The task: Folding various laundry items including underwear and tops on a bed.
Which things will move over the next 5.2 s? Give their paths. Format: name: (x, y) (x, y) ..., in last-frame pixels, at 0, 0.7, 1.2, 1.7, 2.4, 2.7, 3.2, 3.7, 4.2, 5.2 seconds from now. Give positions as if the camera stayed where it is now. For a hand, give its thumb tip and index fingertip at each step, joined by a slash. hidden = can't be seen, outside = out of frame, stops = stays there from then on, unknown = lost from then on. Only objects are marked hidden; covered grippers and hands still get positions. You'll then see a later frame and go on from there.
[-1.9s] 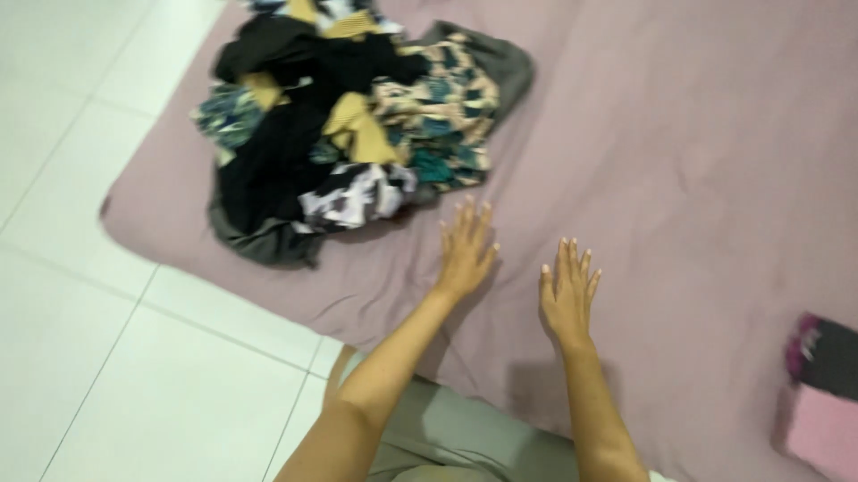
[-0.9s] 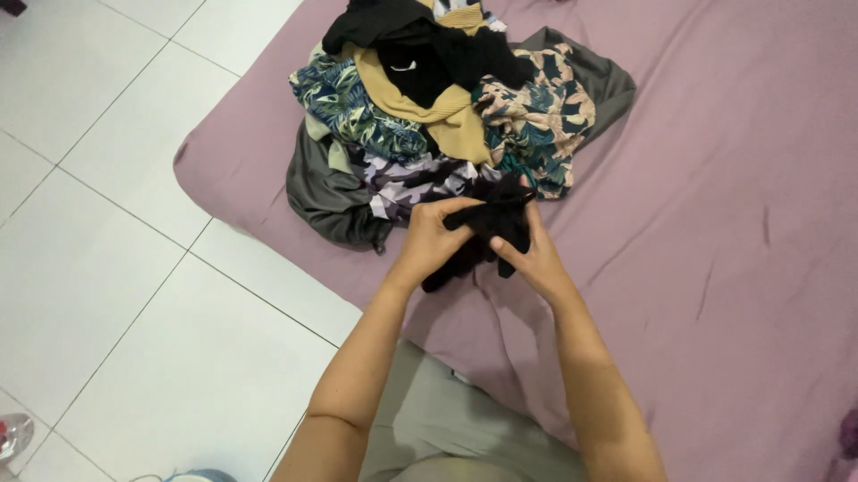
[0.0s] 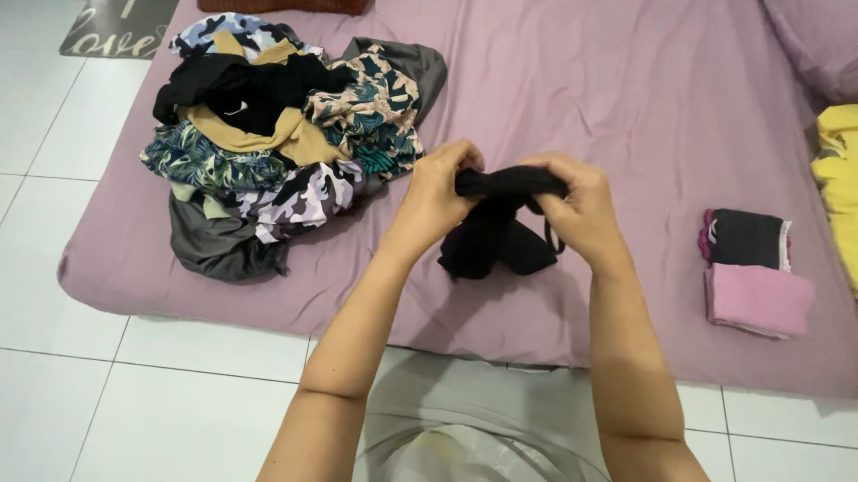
black camisole with thin straps: (499, 221) (525, 208) (527, 199) (546, 122) (498, 224) (500, 202) (495, 246) (502, 238) (496, 233) (487, 232)
left hand: (482, 189)/(475, 165) (514, 187)/(524, 139) (366, 99)/(359, 97) (311, 109)/(316, 91) (376, 278)/(378, 268) (390, 220)/(374, 212) (370, 271)/(364, 262) (380, 227)/(378, 225) (457, 273)/(453, 240) (396, 195)/(399, 183)
right hand: (536, 192)/(520, 172) (549, 208)/(545, 187) (761, 208)/(734, 184) (828, 191)/(800, 168) (648, 318)/(641, 311) (629, 262)/(645, 260) (626, 309)/(633, 310) (642, 259)/(650, 255) (513, 279)/(516, 251) (588, 198)/(575, 181)

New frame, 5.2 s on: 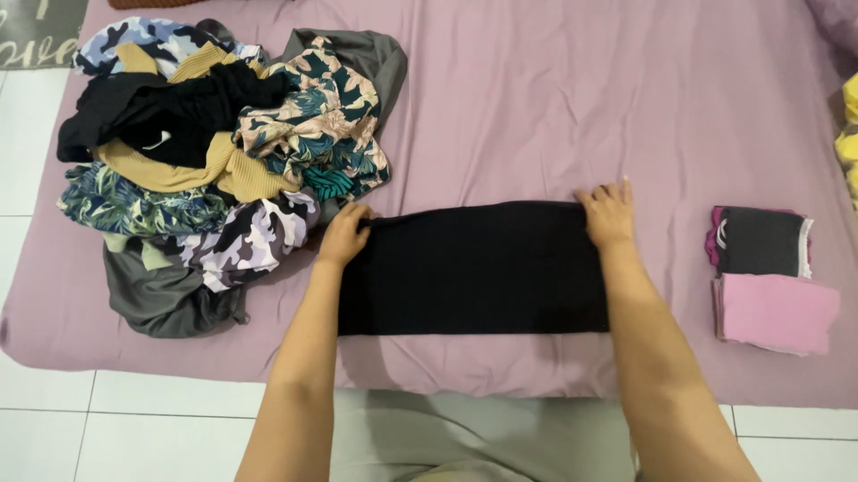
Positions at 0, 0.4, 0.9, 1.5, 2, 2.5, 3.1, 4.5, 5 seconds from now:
black camisole with thin straps: (476, 270) (482, 289) (479, 300) (479, 295) (476, 294) (432, 295) (433, 296) (434, 298) (411, 294)
left hand: (368, 231)/(370, 216) (342, 279)/(352, 270) (457, 294)/(464, 255) (354, 274)/(333, 262) (325, 271)/(307, 261) (481, 272)/(471, 268) (516, 275)/(510, 248) (518, 274)/(505, 249) (452, 272)/(440, 261)
right hand: (593, 211)/(576, 191) (637, 272)/(626, 256) (496, 299)/(494, 256) (609, 274)/(638, 254) (620, 282)/(639, 287) (495, 299)/(503, 285) (526, 286)/(543, 258) (537, 287)/(568, 268) (494, 286)/(497, 259)

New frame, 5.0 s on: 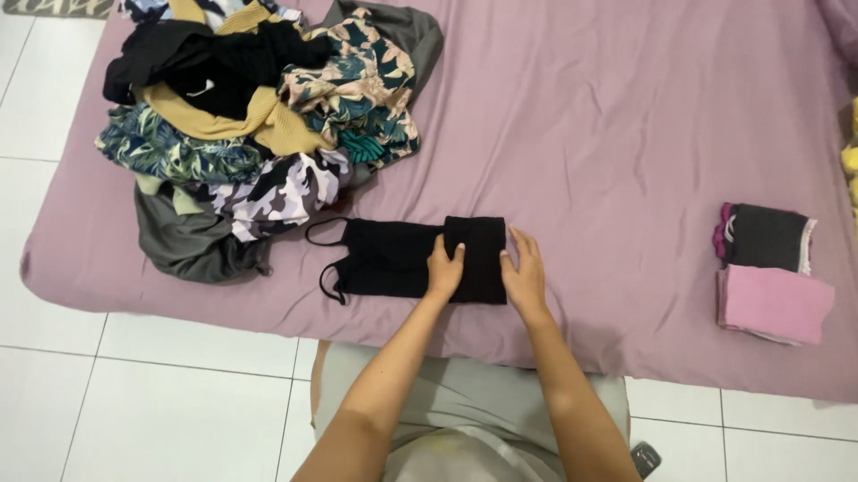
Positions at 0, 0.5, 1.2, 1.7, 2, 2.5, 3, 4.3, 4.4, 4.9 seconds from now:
black camisole with thin straps: (422, 260) (416, 265) (392, 258) (389, 256) (408, 251) (457, 259) (461, 265) (453, 259) stops
left hand: (462, 243)/(451, 232) (474, 269)/(466, 235) (429, 248)/(412, 231) (359, 248)/(345, 229) (383, 229)/(385, 218) (430, 258)/(412, 240) (437, 241)/(427, 215) (419, 241)/(401, 233) (439, 244)/(422, 219) (430, 257)/(401, 244)
right hand: (503, 255)/(508, 229) (474, 261)/(480, 230) (446, 244)/(438, 239) (403, 253)/(428, 241) (400, 259)/(402, 229) (458, 301)/(464, 284) (479, 241)/(466, 211) (482, 234)/(495, 219) (473, 236)/(486, 211) (484, 240)/(498, 228)

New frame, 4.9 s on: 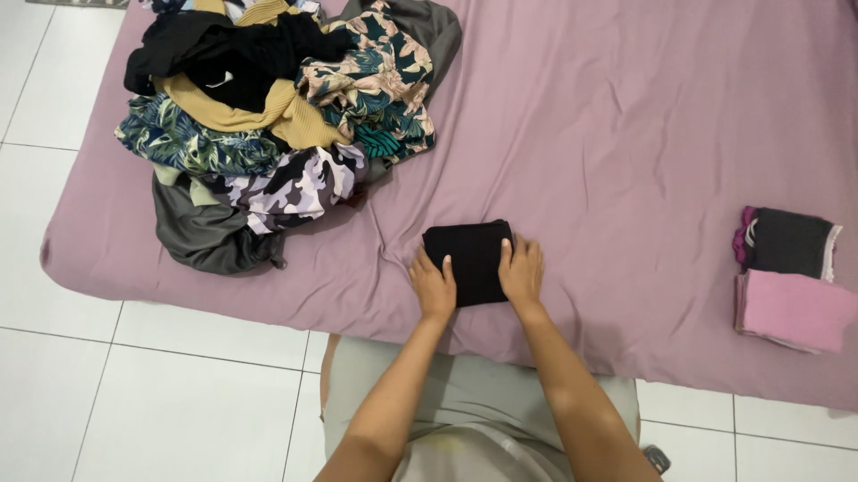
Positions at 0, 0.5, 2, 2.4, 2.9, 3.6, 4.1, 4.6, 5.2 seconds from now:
black camisole with thin straps: (472, 261) (563, 263) outside (745, 313) (731, 341) stops
folded pink garment: (795, 311) (795, 311) (743, 285) (631, 255) (775, 294) (730, 309) (785, 340) stops
left hand: (448, 256)/(419, 243) (539, 255)/(530, 242) (753, 292)/(731, 269) (625, 259)/(608, 239) (790, 297)/(762, 261) (732, 327)/(748, 286) (587, 280)/(583, 239) (370, 208)/(336, 180) (275, 125)/(243, 49)
right hand: (504, 241)/(518, 228) (599, 250)/(606, 247) outside (805, 306)/(790, 305) (843, 296)/(827, 287) (763, 287)/(810, 268) (620, 250)/(649, 226) (464, 240)/(473, 212) (455, 232)/(458, 208)

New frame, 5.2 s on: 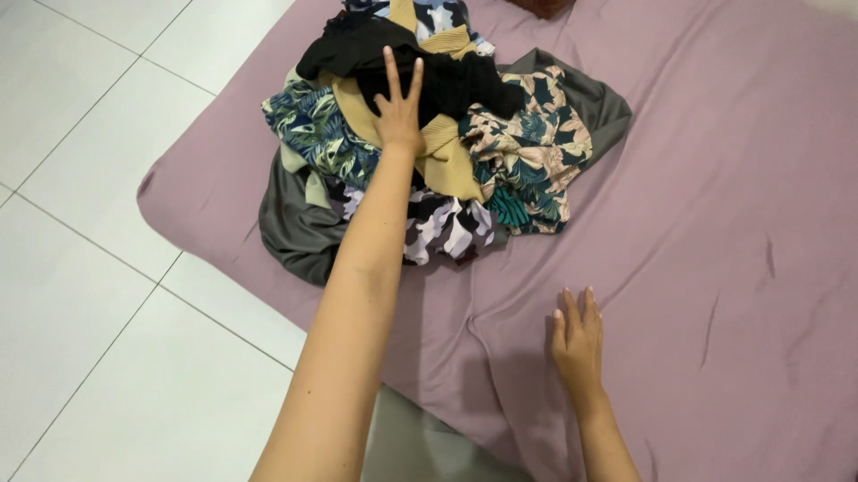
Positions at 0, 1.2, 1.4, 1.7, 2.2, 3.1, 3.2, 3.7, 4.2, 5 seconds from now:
black lace bralette: (369, 56) (397, 141) (418, 184) (479, 272) (537, 326) (561, 325) (563, 331) (545, 328) (651, 377) (609, 371)
long plain black garment: (476, 84) (476, 84) (476, 84) (476, 84) (476, 84) (459, 183) (446, 192) stops
left hand: (409, 134)/(417, 55) (446, 216)/(444, 204) (456, 274)/(456, 252) (517, 368)/(519, 345) (483, 264)/(475, 232) (394, 291)/(399, 254) (419, 294)/(407, 251) (530, 338)/(517, 302) (582, 346)/(536, 283) (535, 360)/(506, 302)
right hand: (557, 315)/(567, 290) (457, 181)/(453, 151) (478, 224)/(471, 202) (532, 298)/(529, 292) (567, 304)/(571, 273) (452, 286)/(458, 257) (494, 291)/(507, 265) (550, 358)/(553, 345) (704, 400)/(704, 371) (679, 421)/(696, 422)

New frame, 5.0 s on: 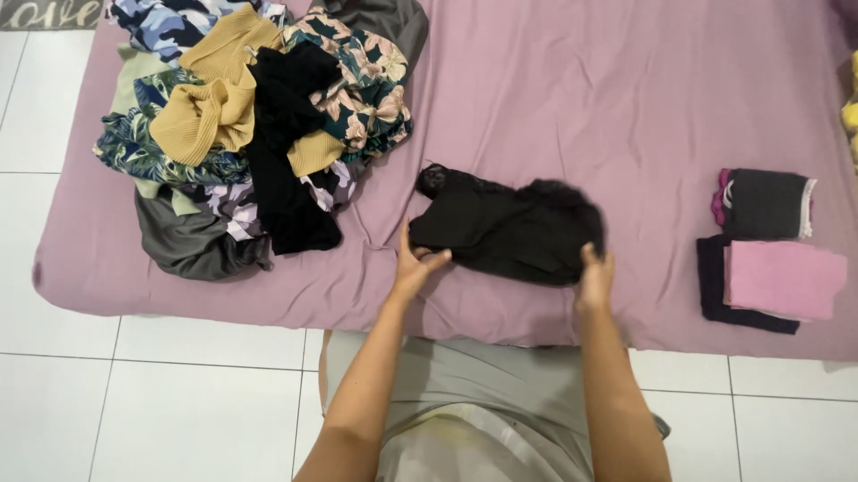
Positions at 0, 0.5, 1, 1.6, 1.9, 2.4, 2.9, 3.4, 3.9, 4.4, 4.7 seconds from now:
black lace bralette: (509, 230) (502, 229) (503, 219) (486, 247) (486, 251) (520, 234) (529, 252) (528, 250) (531, 256) (517, 226) (511, 242)
left hand: (444, 250)/(408, 216) (426, 240)/(427, 213) (401, 244)/(395, 212) (474, 256)/(461, 220) (429, 256)/(395, 237) (525, 268)/(516, 249) (500, 267)/(499, 240) (510, 217)/(479, 193) (525, 240)/(515, 240) (496, 253)/(482, 232) (490, 255)/(478, 254)
right hand: (584, 243)/(605, 239) (565, 259)/(568, 231) (603, 266)/(609, 225) (498, 254)/(504, 223) (533, 253)/(556, 228) (536, 232)/(511, 236) (562, 270)/(572, 245) (547, 237)/(566, 231) (545, 249)/(561, 255) (533, 256)/(538, 238) (527, 252)/(541, 251)

